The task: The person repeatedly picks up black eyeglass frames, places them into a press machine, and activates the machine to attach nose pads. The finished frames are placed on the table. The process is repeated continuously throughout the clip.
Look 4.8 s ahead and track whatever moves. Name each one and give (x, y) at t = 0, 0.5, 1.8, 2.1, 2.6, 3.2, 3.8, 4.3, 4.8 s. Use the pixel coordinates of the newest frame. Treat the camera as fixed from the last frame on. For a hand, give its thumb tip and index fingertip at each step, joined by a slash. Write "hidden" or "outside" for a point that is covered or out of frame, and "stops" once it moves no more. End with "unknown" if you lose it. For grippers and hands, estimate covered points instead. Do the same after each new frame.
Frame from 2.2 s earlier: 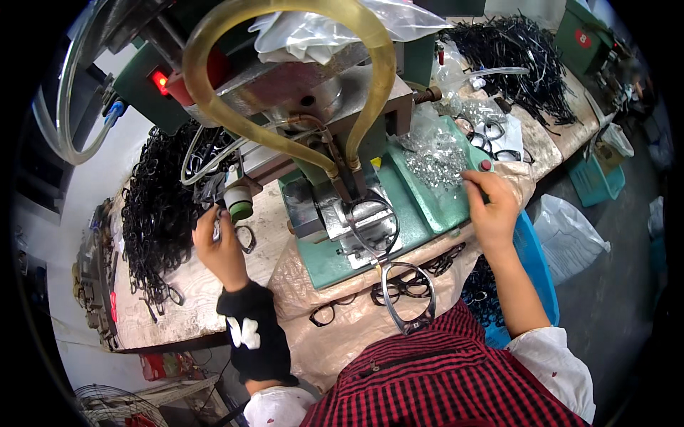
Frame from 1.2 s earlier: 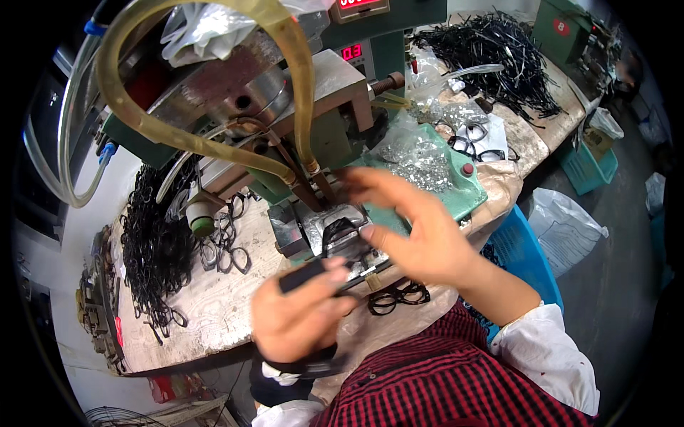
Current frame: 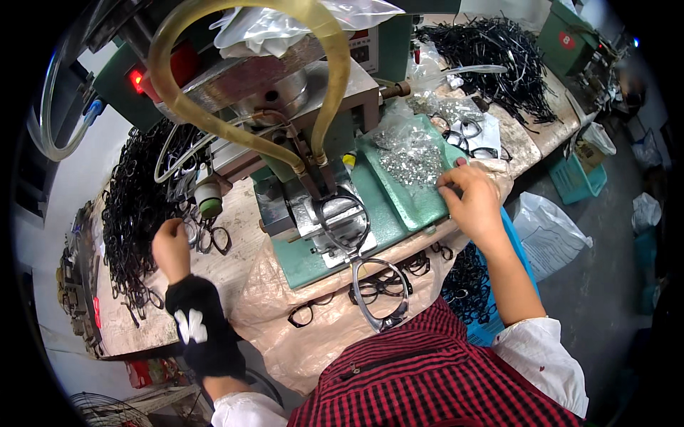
black eyeglass frame: (192, 232) (224, 245) (193, 246) (142, 276) (176, 208) (366, 257) (358, 257) stops
left hand: (179, 224)/(178, 224) (214, 230)/(206, 226) (190, 250)/(178, 241) (159, 301)/(136, 281) (157, 225)/(148, 216) (364, 262)/(363, 269) (266, 316)/(276, 297) (137, 231)/(131, 214) (229, 245)/(231, 235)
right hand: (446, 187)/(445, 184) (436, 182)/(436, 175) (346, 179)/(340, 168) (331, 191)/(342, 139) (335, 219)/(343, 143) (450, 170)/(443, 151) (421, 189)/(425, 186) (433, 185)/(433, 178) (347, 180)/(348, 142)

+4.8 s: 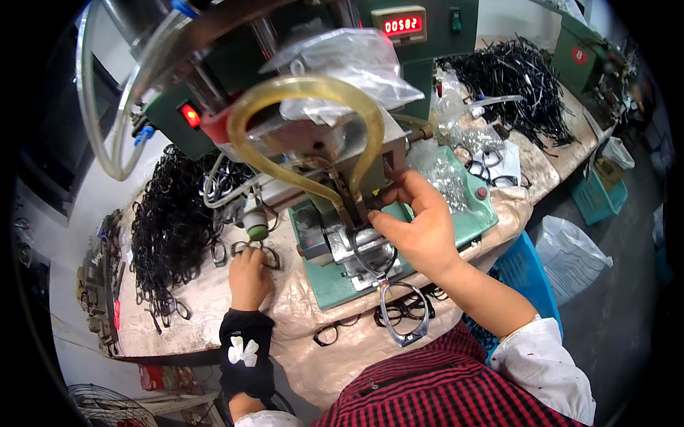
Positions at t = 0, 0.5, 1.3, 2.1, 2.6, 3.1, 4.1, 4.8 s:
black eyeglass frame: (254, 253) (257, 290) (387, 284) (387, 284) (387, 284) hidden hidden hidden
black eyeglass frame: hidden (267, 235) (267, 235) (255, 261) (245, 287) (267, 263) (266, 270) (392, 278)
left hand: (259, 266)/(261, 258) (291, 287)/(284, 277) (325, 306)/(321, 298) (243, 244)/(244, 248) (228, 282)/(228, 275) (253, 274)/(244, 257) (284, 281)/(272, 271) (380, 285)/(392, 286)
right hand: (375, 212)/(376, 177) (370, 246)/(370, 189) (452, 223)/(453, 219) (485, 215)/(484, 207) (448, 198)/(445, 193) (384, 210)/(376, 198) (375, 251)/(359, 194) (460, 218)/(461, 213)

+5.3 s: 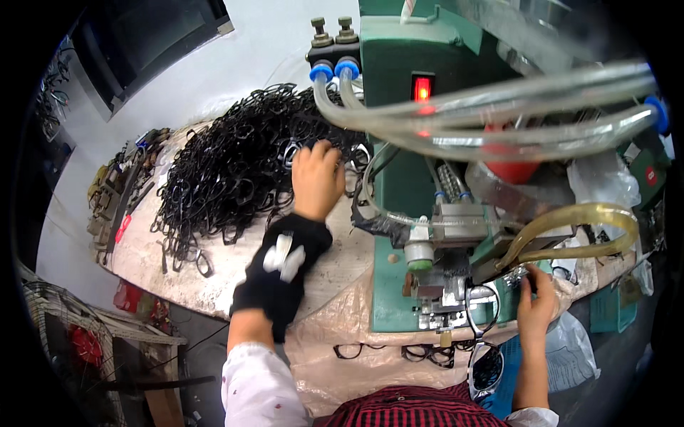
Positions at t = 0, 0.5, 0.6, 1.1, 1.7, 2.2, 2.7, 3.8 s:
bunch of black eyeglass frames: (315, 156) (303, 197) (298, 210) (338, 240) stops
black eyeglass frame: hidden hidden hidden (380, 325) (500, 342) (492, 338) (483, 338) (483, 338)
black eyeglass frame: hidden hidden hidden hidden (275, 272) (275, 272) (275, 272) (317, 256)
left hand: (341, 166)/(338, 157) (312, 203)/(310, 192) (312, 225)/(312, 215) (317, 313)/(332, 282) (473, 370)/(465, 356) (472, 365)/(465, 349) (251, 315)/(245, 306) (324, 270)/(321, 260)
right hand: (528, 283)/(530, 274) (532, 295)/(533, 289) (527, 296)/(528, 291) (476, 273)/(492, 247) (511, 291)/(508, 265) (524, 290)/(526, 283) (521, 283)/(523, 278) (483, 274)/(497, 239)

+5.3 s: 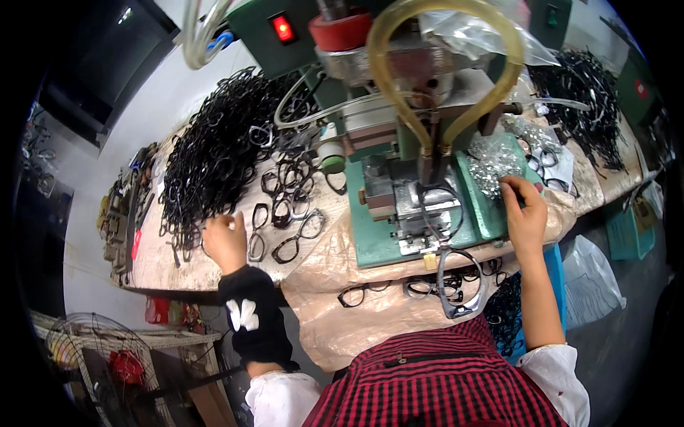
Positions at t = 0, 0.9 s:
black eyeglass frame: (258, 232) (258, 196)
left hand: (239, 217)/(231, 222) (278, 200)/(268, 185)
right hand: (508, 189)/(508, 183) (433, 181)/(441, 143)

